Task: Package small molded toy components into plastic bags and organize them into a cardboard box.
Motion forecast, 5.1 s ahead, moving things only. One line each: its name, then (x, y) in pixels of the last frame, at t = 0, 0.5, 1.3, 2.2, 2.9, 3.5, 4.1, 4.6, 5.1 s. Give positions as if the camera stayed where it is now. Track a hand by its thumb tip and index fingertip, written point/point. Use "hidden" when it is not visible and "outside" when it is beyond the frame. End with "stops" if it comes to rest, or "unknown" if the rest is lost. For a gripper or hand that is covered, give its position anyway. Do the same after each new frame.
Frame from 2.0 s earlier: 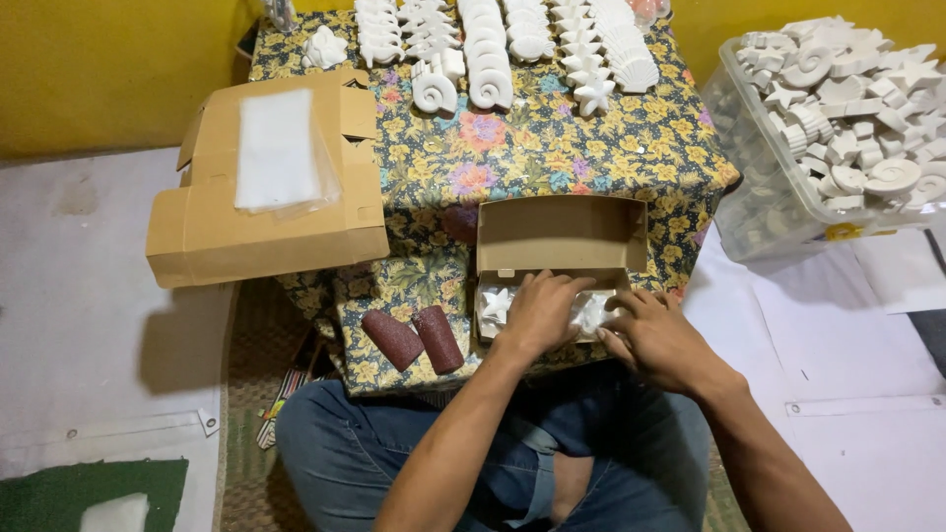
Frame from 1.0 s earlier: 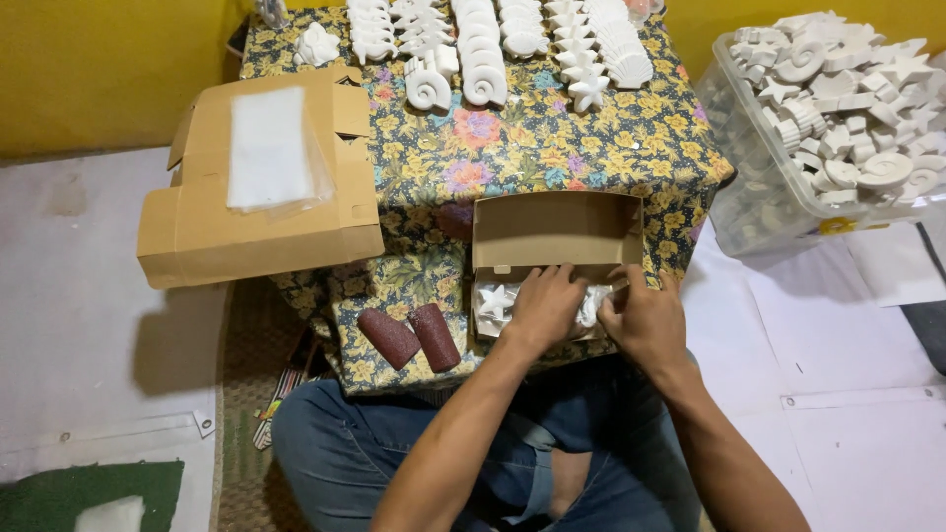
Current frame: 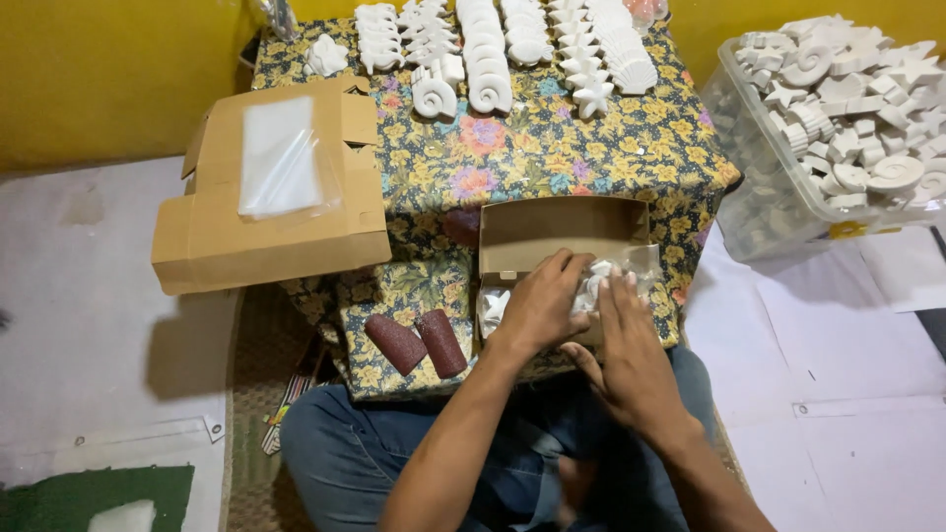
small brown cardboard box: (559, 291) (559, 291) (559, 291) (559, 291) (559, 291) (559, 291) (551, 326) (557, 356) (560, 355)
clear plastic bag with white shell and seahorse figures: (599, 287) (612, 301) (597, 318) (586, 320) (577, 343) stops
left hand: (588, 321)/(590, 259) (588, 337)/(610, 282) (577, 336)/(590, 291) (565, 342)/(586, 290) (338, 379)/(330, 363) (326, 379)/(326, 370) (467, 299)/(455, 234) (464, 361)/(469, 304) (458, 336)/(469, 292)
right hand: (566, 349)/(601, 281) (599, 294)/(602, 294) (615, 303)/(622, 290) (606, 328)/(612, 308) (616, 379)/(644, 341) (666, 347)/(684, 327) (628, 301)/(663, 241) (633, 360)/(665, 312) (657, 336)/(666, 300)

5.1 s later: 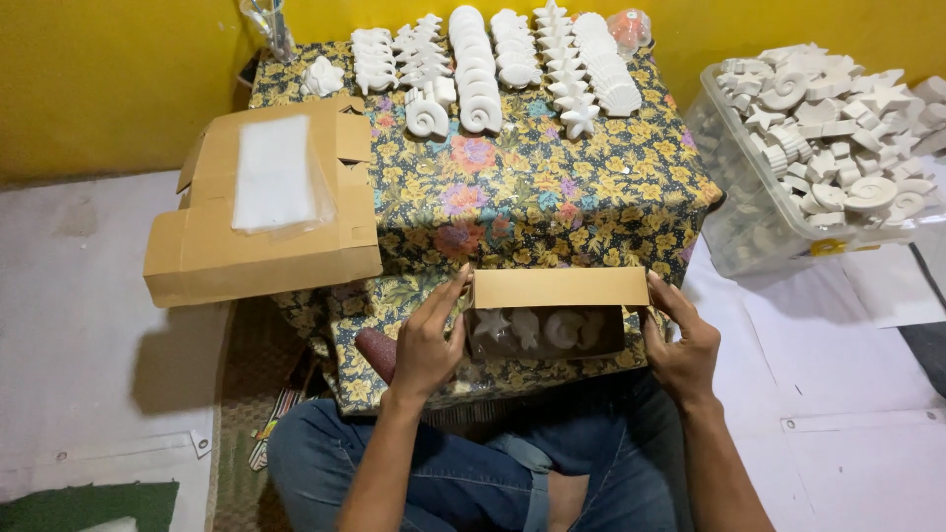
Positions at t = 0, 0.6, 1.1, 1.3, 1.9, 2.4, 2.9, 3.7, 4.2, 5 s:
left hand: (456, 314)/(467, 269) (454, 320)/(473, 277) (464, 321)/(464, 271) (475, 310)/(456, 266) (477, 326)/(463, 280) (458, 355)/(470, 297) (473, 333)/(465, 309) (484, 354)/(480, 301) (486, 354)/(483, 324) (482, 351)/(466, 301)
right hand: (645, 313)/(654, 276) (630, 331)/(638, 306) (632, 331)/(641, 302) (630, 332)/(639, 303) (631, 339)/(639, 315) (628, 352)/(636, 327) (632, 351)/(637, 315) (609, 369)/(628, 333) (607, 362)/(622, 342) (606, 344)/(614, 310)

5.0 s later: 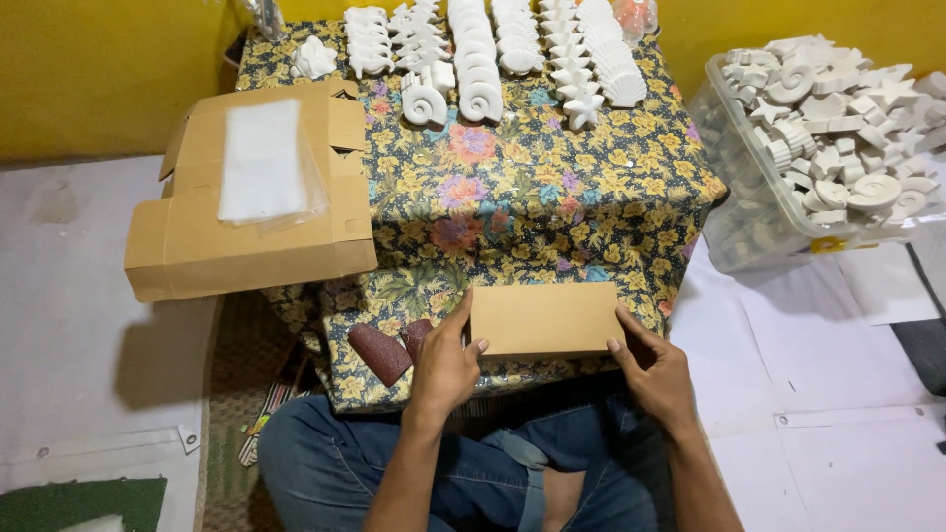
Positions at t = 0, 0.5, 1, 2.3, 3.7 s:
small brown cardboard box: (545, 321) (544, 318) (546, 318) (561, 308) (654, 137)
left hand: (485, 344)/(469, 293) (482, 340)/(467, 294) (482, 336)/(469, 291) (519, 353)/(476, 293) (571, 234)/(565, 194)
right hand: (611, 339)/(620, 304) (607, 341)/(621, 303) (608, 340)/(623, 304) (622, 339)/(645, 309) (740, 197)/(758, 185)

